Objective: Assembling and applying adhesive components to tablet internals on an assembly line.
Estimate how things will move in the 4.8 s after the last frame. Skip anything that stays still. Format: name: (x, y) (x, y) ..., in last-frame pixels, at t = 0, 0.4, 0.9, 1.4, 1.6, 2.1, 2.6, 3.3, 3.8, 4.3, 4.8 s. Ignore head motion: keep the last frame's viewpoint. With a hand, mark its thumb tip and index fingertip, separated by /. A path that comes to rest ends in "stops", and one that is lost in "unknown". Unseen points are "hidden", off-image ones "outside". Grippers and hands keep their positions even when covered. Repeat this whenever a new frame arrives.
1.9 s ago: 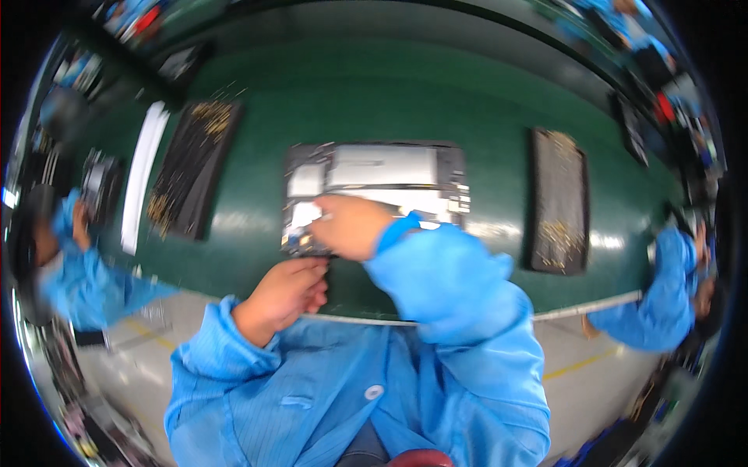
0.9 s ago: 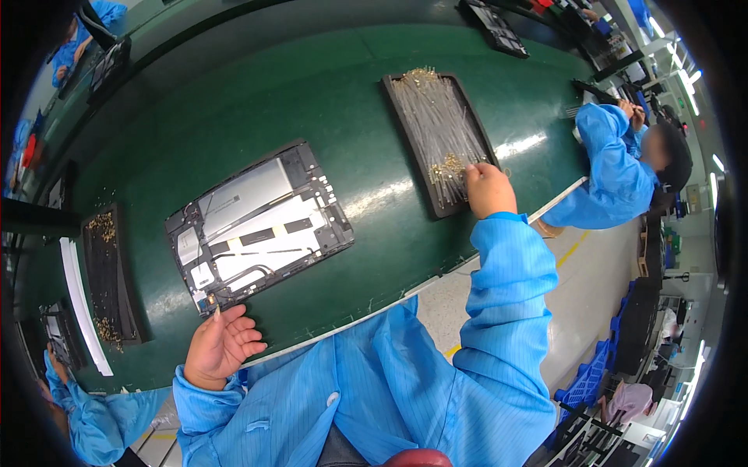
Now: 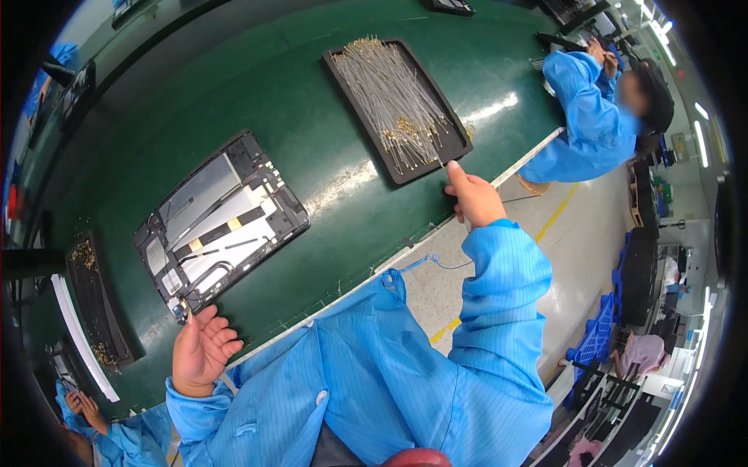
white pointed hand tool: (466, 222) (474, 223) (340, 287) (302, 246) (287, 236) (264, 247) hidden hidden hidden (279, 298) (162, 170)
open tablet chassis: (222, 224) (222, 224) (222, 224) (222, 224) (222, 224) (222, 224) (222, 224) (196, 241) (194, 244) (161, 262) (49, 180)
thin gray coaxial cable: (437, 147) (448, 149) (250, 304) (197, 259) (197, 259) (194, 266) hidden hidden hidden hidden hidden
left hand: (188, 317)/(212, 309) (190, 315)/(214, 310) (278, 330)/(262, 300) (255, 271)/(250, 261) (254, 271)/(249, 263) (248, 278)/(244, 268) (234, 284)/(228, 268) (155, 259)/(151, 253) (139, 291)/(139, 282) (125, 278)/(134, 277) (107, 281)/(122, 291)
right hand: (453, 164)/(450, 184) (470, 167)/(461, 179) (312, 303)/(308, 301) (294, 196)/(289, 194) (297, 200)/(294, 184) (274, 228)/(269, 205) (212, 277)/(230, 272) (276, 199)/(273, 199) (244, 216)/(253, 204) (223, 263)/(237, 272) (140, 127)/(164, 121)

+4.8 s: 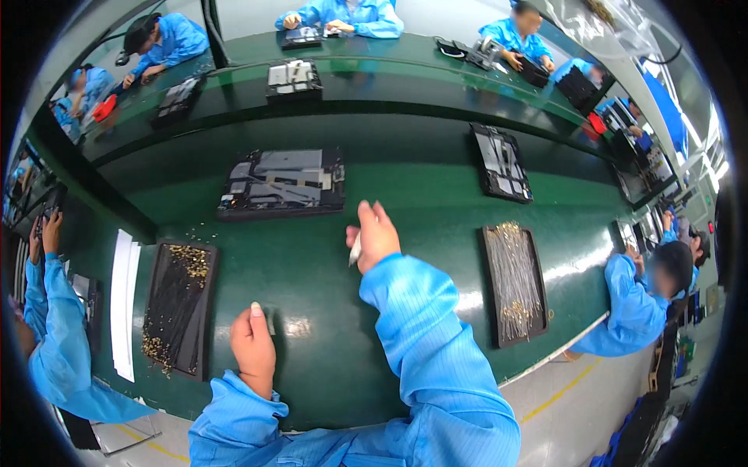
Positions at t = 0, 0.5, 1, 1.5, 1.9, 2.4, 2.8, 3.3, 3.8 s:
white pointed hand tool: (355, 249) (361, 364) (365, 366) (374, 365) (381, 365) (390, 364) (397, 362) (503, 288) (480, 261)
left hand: (254, 308)/(261, 324) (265, 309)/(266, 318) (279, 309)/(276, 310) (288, 308)/(282, 311) (297, 307)/(290, 310) (307, 308)/(299, 310) (315, 307)/(308, 310) (325, 305)/(316, 310) (329, 303)/(321, 308)
right hand: (361, 203)/(368, 206) (351, 335)/(345, 324) (356, 338)/(350, 326) unknown

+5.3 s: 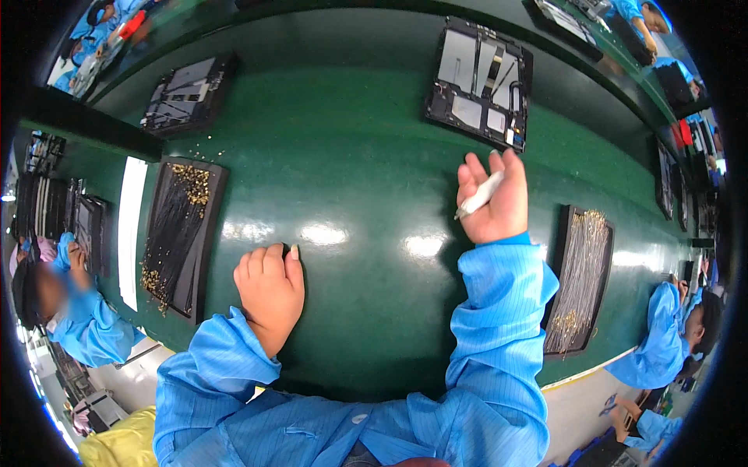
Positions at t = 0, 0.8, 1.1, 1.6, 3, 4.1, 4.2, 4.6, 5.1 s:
white pointed hand tool: (480, 195) (371, 320) (364, 367) (355, 417) (348, 407) (363, 373) (360, 371) (353, 368) (359, 356)
open tablet chassis: (480, 84) (394, 182) (373, 303) stops
thin black coaxial cable: hidden hidden hidden hidden (235, 342) (262, 356) stops
left hand: (293, 256)/(280, 249) (308, 270)/(323, 270) (309, 341)/(328, 316) (186, 243)/(179, 237) (223, 343)/(213, 351) (326, 358)/(327, 355) (326, 359)/(329, 353) (325, 362)/(327, 352) (320, 361)/(321, 351)
right hand: (508, 154)/(485, 156) (394, 249)/(375, 259) (318, 416)/(317, 387) (308, 401)/(308, 386) (315, 381)/(310, 351) (386, 365)/(388, 329) (382, 365)/(387, 331) (374, 367)/(380, 340) (308, 360)/(319, 349)

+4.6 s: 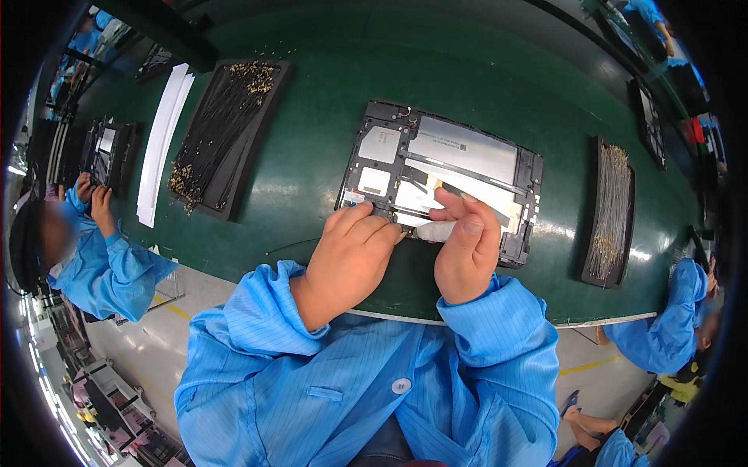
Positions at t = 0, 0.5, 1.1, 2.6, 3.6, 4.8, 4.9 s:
white pointed hand tool: (436, 231) (440, 221) (444, 209) hidden hidden (502, 252) (498, 252)
thin black coaxial cable: (318, 239) (316, 239) (368, 259) (387, 212) hidden hidden hidden
thin gray coaxial cable: hidden hidden hidden hidden (600, 259) (406, 196) (407, 196)
left hand: (392, 243)/(397, 229) (387, 242)/(391, 225) (375, 273)/(376, 266) (382, 237)/(386, 247) (339, 214)/(356, 230) (444, 252)/(451, 240) (441, 251)/(452, 240)
right hand: (462, 223)/(464, 197) (394, 213)/(400, 209) (485, 166)/(458, 161) (381, 192)/(390, 180) (598, 281)/(588, 285) (534, 247)/(530, 225) (526, 247)/(524, 226)

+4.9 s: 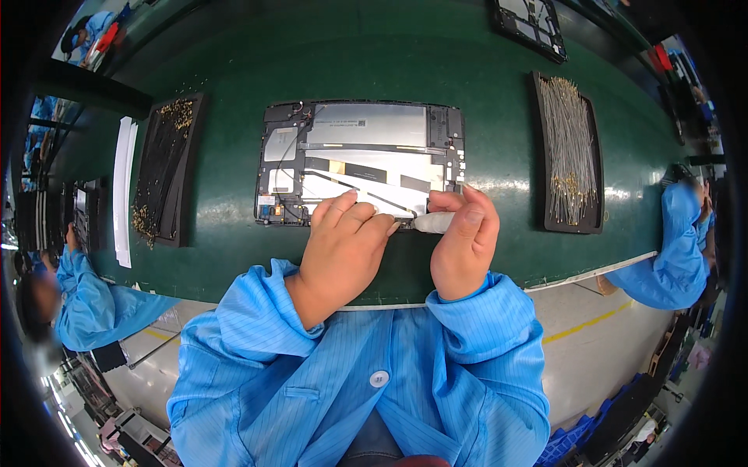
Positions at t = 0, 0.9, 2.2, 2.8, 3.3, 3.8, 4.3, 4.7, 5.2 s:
white pointed hand tool: (435, 223) (422, 212) (475, 189) (485, 65) (476, 48) (371, 240) (356, 320) (388, 324) (386, 299)
open tablet chassis: (360, 163) (360, 163) (268, 100) (163, 44) stops
open tablet chassis: (529, 26) (529, 26) (529, 26) (462, 2) outside (347, 95) (367, 213) (371, 180) (371, 180)
thin gray coaxial cable: (333, 187) (318, 178) hidden hidden hidden hidden hidden hidden hidden
thin black coaxial cable: hidden hidden hidden hidden hidden hidden hidden (180, 167) (166, 156)
left hand: (382, 234)/(388, 220) (373, 226)/(380, 215) (272, 166)/(248, 143) (288, 176)/(270, 158) (290, 180)/(268, 160) (330, 135)/(359, 140) (314, 162)/(315, 170) (182, 167)/(180, 171) (178, 162)/(171, 158)
right hand: (463, 212)/(461, 190) (434, 181)/(427, 178) (462, 115)/(447, 136) (493, 32)/(483, 42) (481, 15)/(473, 26) (377, 171)/(356, 193) (330, 336)/(331, 325) (348, 306)/(338, 299) (348, 273)/(342, 271)

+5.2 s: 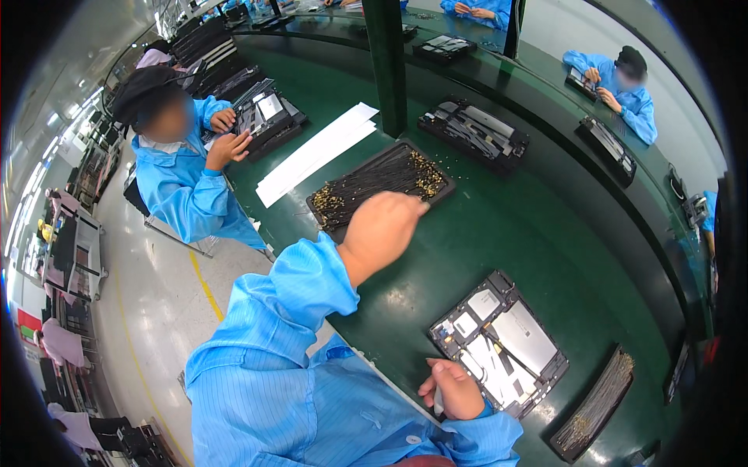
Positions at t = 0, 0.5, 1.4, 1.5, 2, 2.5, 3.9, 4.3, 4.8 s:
white pointed hand tool: (438, 400) (455, 392) (438, 412) (449, 406) (485, 366) (479, 360) (498, 353) (498, 355) (481, 355)
thin black coaxial cable: (418, 201) (400, 333) (402, 335) (406, 326) (406, 318) hidden (418, 315) (423, 311) (433, 345)
left hand: (423, 215)/(419, 206) (405, 346)/(415, 338) (421, 372)/(435, 368) (431, 360)/(444, 355) (438, 350)/(451, 344) unknown
right hand: (436, 368)/(425, 363) (449, 381)/(446, 367) (439, 381)/(429, 382) (463, 375)/(451, 373) (513, 363)/(520, 348) (497, 364)/(507, 351) (538, 343)/(527, 331) (537, 345)/(528, 333) (508, 322)/(499, 318)

